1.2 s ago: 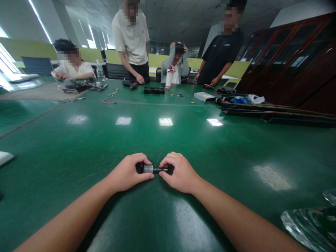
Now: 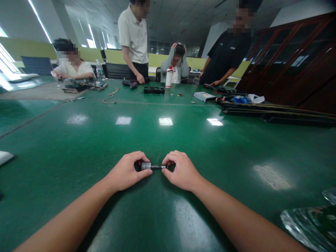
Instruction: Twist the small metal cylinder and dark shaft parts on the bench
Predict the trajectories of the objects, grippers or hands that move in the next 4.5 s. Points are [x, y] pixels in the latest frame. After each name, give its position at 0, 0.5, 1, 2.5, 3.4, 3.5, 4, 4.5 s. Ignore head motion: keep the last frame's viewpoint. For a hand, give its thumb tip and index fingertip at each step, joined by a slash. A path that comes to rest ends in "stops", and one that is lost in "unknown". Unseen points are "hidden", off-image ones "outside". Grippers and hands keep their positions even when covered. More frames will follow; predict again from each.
right hand: [165, 170]/[164, 168] [169, 168]/[166, 166] [163, 173]/[155, 163] [159, 173]/[156, 170] [160, 173]/[159, 170] [160, 172]/[160, 170] [162, 171]/[160, 170] [162, 170]/[161, 168]

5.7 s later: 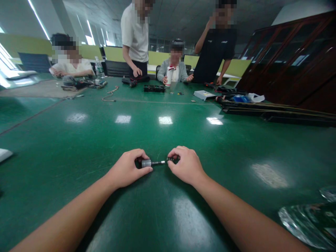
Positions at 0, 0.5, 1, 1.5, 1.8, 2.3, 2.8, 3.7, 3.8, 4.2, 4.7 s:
dark coiled shaft sleeve: [173, 159] [161, 167] stops
right hand: [171, 161]/[169, 160] [163, 170]/[155, 160] [161, 170]/[156, 167] [160, 171]/[156, 167] [157, 170]/[154, 167] [158, 170]/[156, 168] [159, 170]/[157, 168] [160, 171]/[158, 169] [161, 171]/[159, 169] stops

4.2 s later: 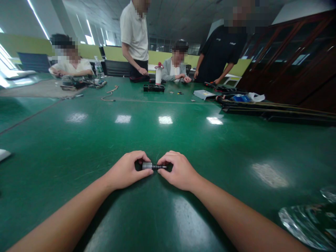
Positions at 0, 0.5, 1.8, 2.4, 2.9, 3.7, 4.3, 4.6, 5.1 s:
dark coiled shaft sleeve: [162, 167] [162, 165] [171, 160] [159, 166] [161, 166] stops
right hand: [160, 170]/[159, 168] [161, 169]/[159, 167] [168, 162]/[166, 161] [160, 169]/[155, 165] [157, 170]/[154, 167] [156, 171]/[154, 168] [158, 173]/[156, 169] [158, 172]/[158, 169] [159, 171]/[159, 168]

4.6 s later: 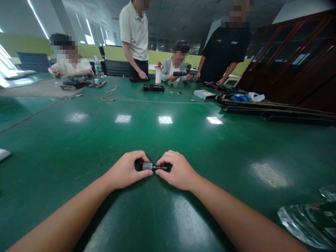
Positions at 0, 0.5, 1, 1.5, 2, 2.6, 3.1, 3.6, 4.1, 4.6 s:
dark coiled shaft sleeve: [161, 168] [162, 167] [167, 161] [171, 157] [159, 165] [161, 167] [161, 168] [161, 168] [162, 166] [165, 163]
right hand: [157, 171]/[157, 169] [159, 171]/[159, 168] [162, 165]/[163, 163] [169, 160]/[165, 157] [161, 171]/[154, 165] [157, 172]/[154, 168] [157, 173]/[154, 170] [158, 172]/[158, 170] [160, 170]/[160, 168] [163, 165]/[162, 164]

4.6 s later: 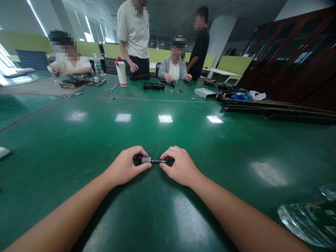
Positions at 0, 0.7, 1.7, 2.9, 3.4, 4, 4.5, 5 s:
right hand: [163, 164]/[161, 162] [165, 162]/[163, 160] [161, 168]/[155, 160] [159, 169]/[156, 166] [158, 169]/[157, 166] [159, 169]/[158, 166] [161, 165]/[160, 164] [161, 164]/[161, 164]

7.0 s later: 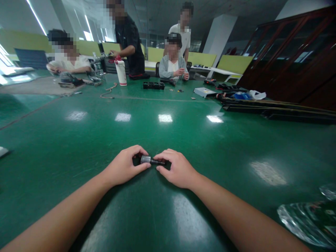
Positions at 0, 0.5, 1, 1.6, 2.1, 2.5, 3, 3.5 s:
dark coiled shaft sleeve: [159, 162] [159, 162] [158, 162] [159, 163] [159, 163] [159, 163] [162, 161] [170, 156]
right hand: [158, 168]/[153, 162] [159, 168]/[153, 163] [159, 167]/[153, 162] [158, 168]/[155, 164] [159, 167]/[155, 164] [158, 167]/[154, 164] [162, 165]/[159, 163] [167, 159]/[164, 157]

